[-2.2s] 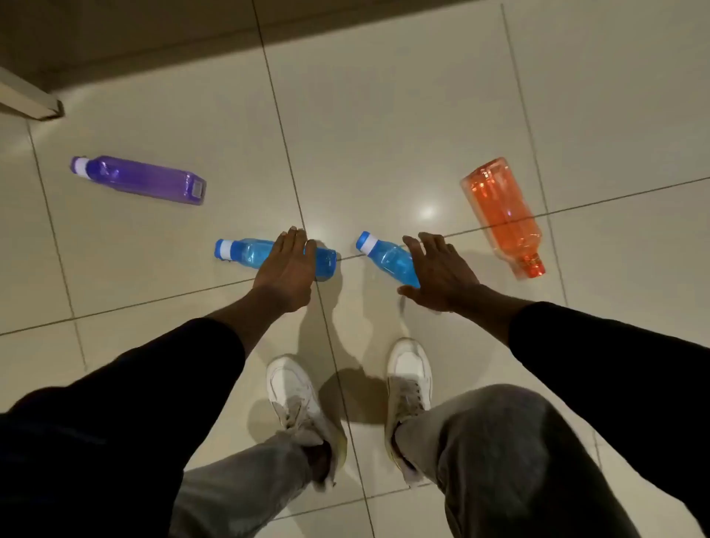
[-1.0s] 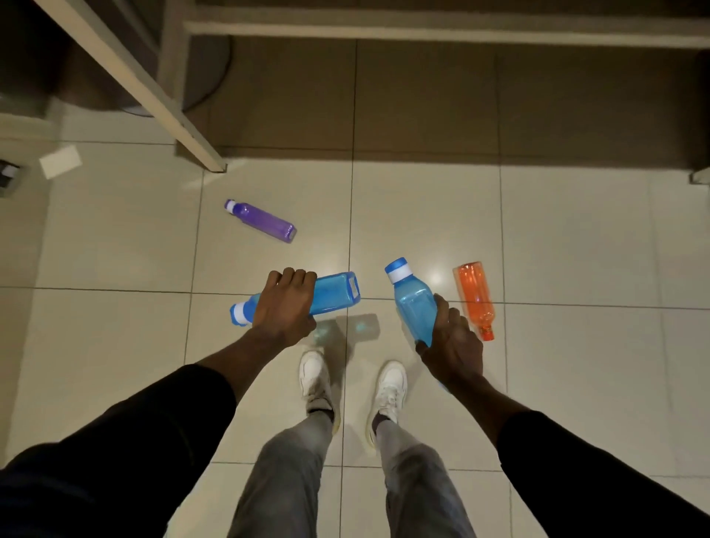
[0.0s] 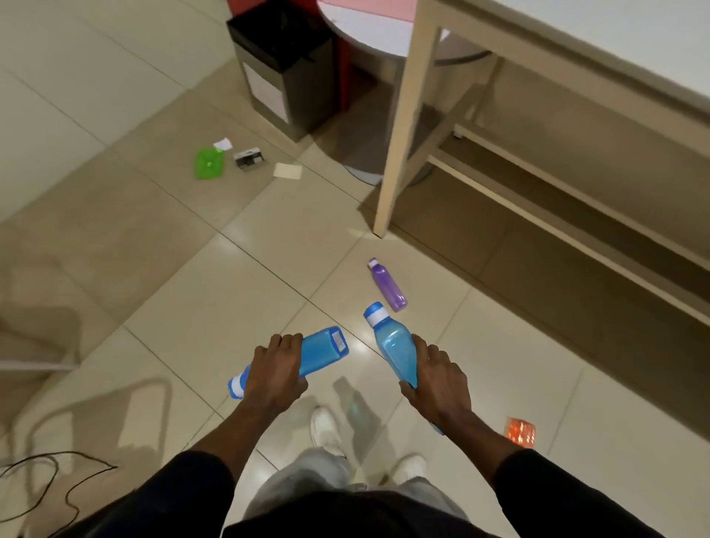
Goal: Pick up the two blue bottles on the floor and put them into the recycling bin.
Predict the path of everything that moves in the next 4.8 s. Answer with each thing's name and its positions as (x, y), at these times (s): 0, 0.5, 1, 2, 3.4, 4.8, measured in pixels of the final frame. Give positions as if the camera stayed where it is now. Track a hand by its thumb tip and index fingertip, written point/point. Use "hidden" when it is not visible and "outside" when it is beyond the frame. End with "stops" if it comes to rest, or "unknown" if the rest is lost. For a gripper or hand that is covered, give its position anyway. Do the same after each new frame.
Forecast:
blue bottle with white-banded cap: (291, 362) (234, 299) (206, 195) (188, 88) (241, 36) (278, 47)
blue bottle with white-banded cap: (405, 361) (356, 280) (312, 187) (256, 100) (278, 60) hidden
left hand: (299, 382)/(298, 348) (225, 305)/(236, 278) (200, 195)/(202, 167) (180, 59)/(170, 47) (237, 3)/outside (265, 20)/(258, 10)
right hand: (401, 383)/(417, 339) (334, 272)/(348, 236) (286, 156)/(297, 131) (217, 43)/(237, 30) outside (266, 17)/(279, 20)

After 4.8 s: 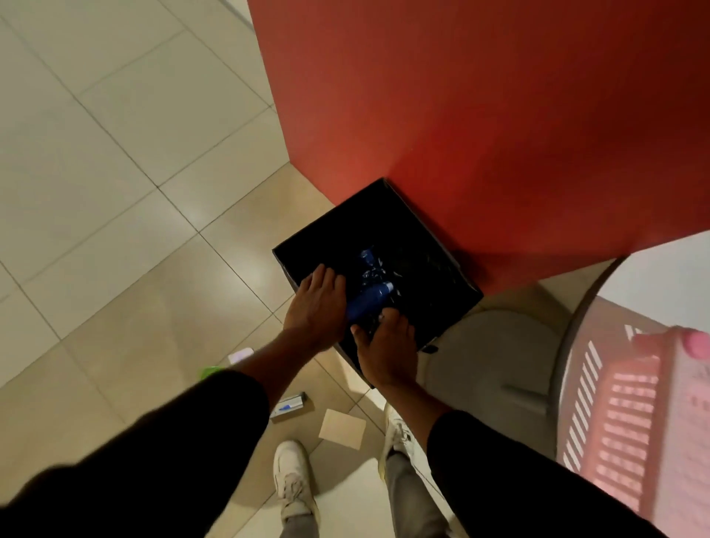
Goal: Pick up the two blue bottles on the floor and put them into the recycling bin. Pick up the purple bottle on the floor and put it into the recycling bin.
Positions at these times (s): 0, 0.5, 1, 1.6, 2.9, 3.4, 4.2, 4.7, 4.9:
blue bottle with white-banded cap: (361, 305) (348, 271) stops
left hand: (351, 316)/(338, 278) (291, 469)/(304, 393) outside outside outside outside outside outside outside
right hand: (355, 328)/(382, 317) (342, 471)/(386, 428) outside outside unknown

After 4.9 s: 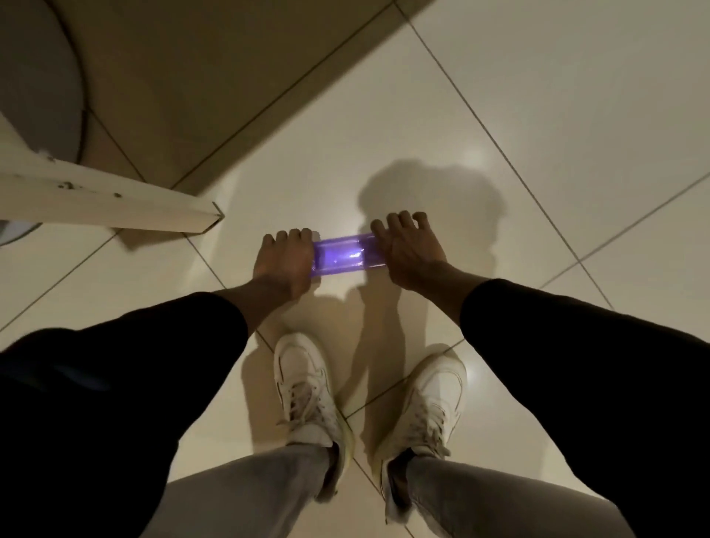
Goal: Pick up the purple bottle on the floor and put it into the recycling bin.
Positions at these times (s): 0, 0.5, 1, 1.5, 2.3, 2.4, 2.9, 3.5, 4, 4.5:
purple bottle: (338, 255) (395, 343) hidden hidden hidden hidden hidden outside outside outside
left hand: (311, 279)/(303, 244) (325, 428)/(327, 316) unknown
right hand: (398, 262)/(386, 228) (455, 422)/(485, 307) unknown

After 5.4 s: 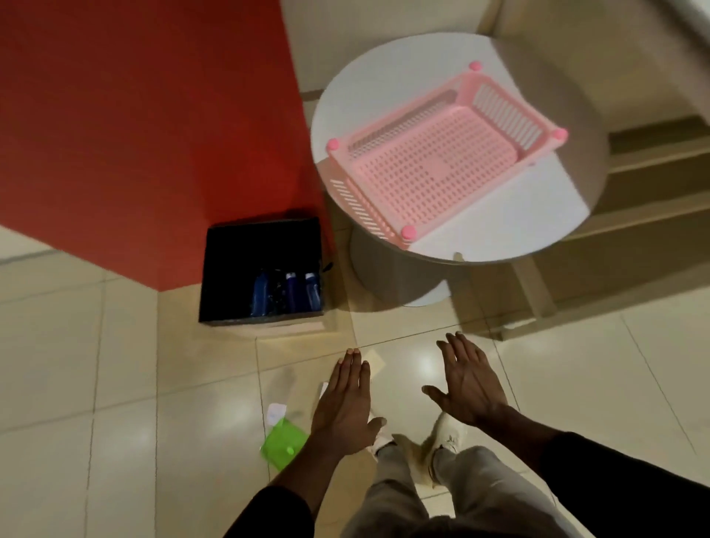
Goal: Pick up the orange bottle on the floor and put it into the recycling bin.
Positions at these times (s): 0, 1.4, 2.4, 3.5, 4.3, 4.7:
left hand: (391, 413)/(370, 356) outside outside outside outside outside
right hand: (427, 385)/(448, 344) outside outside outside outside outside

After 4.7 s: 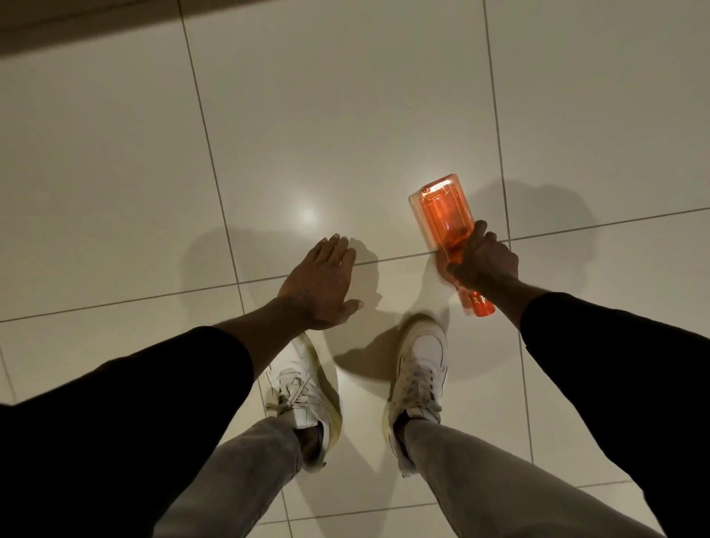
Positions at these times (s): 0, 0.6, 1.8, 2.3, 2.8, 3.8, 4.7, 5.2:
orange bottle: (456, 242) (497, 364) outside outside outside outside outside outside
left hand: (364, 299)/(350, 244) (288, 487)/(258, 376) unknown
right hand: (442, 264)/(477, 235) (526, 499)/(586, 366) unknown

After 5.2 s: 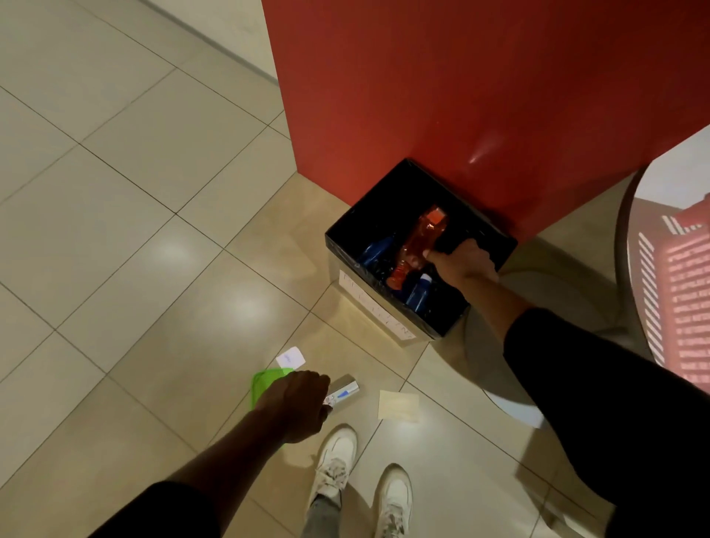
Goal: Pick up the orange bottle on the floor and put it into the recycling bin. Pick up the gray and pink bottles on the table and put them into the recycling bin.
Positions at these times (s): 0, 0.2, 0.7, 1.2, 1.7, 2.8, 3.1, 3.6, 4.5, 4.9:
orange bottle: (418, 246) (387, 265) (387, 265) (387, 265) hidden hidden hidden hidden hidden hidden
left hand: (328, 405)/(318, 390) (337, 416)/(327, 396) (382, 507)/(373, 476) outside outside unknown
right hand: (426, 251)/(465, 252) (422, 320)/(453, 302) outside/(483, 497) outside outside unknown

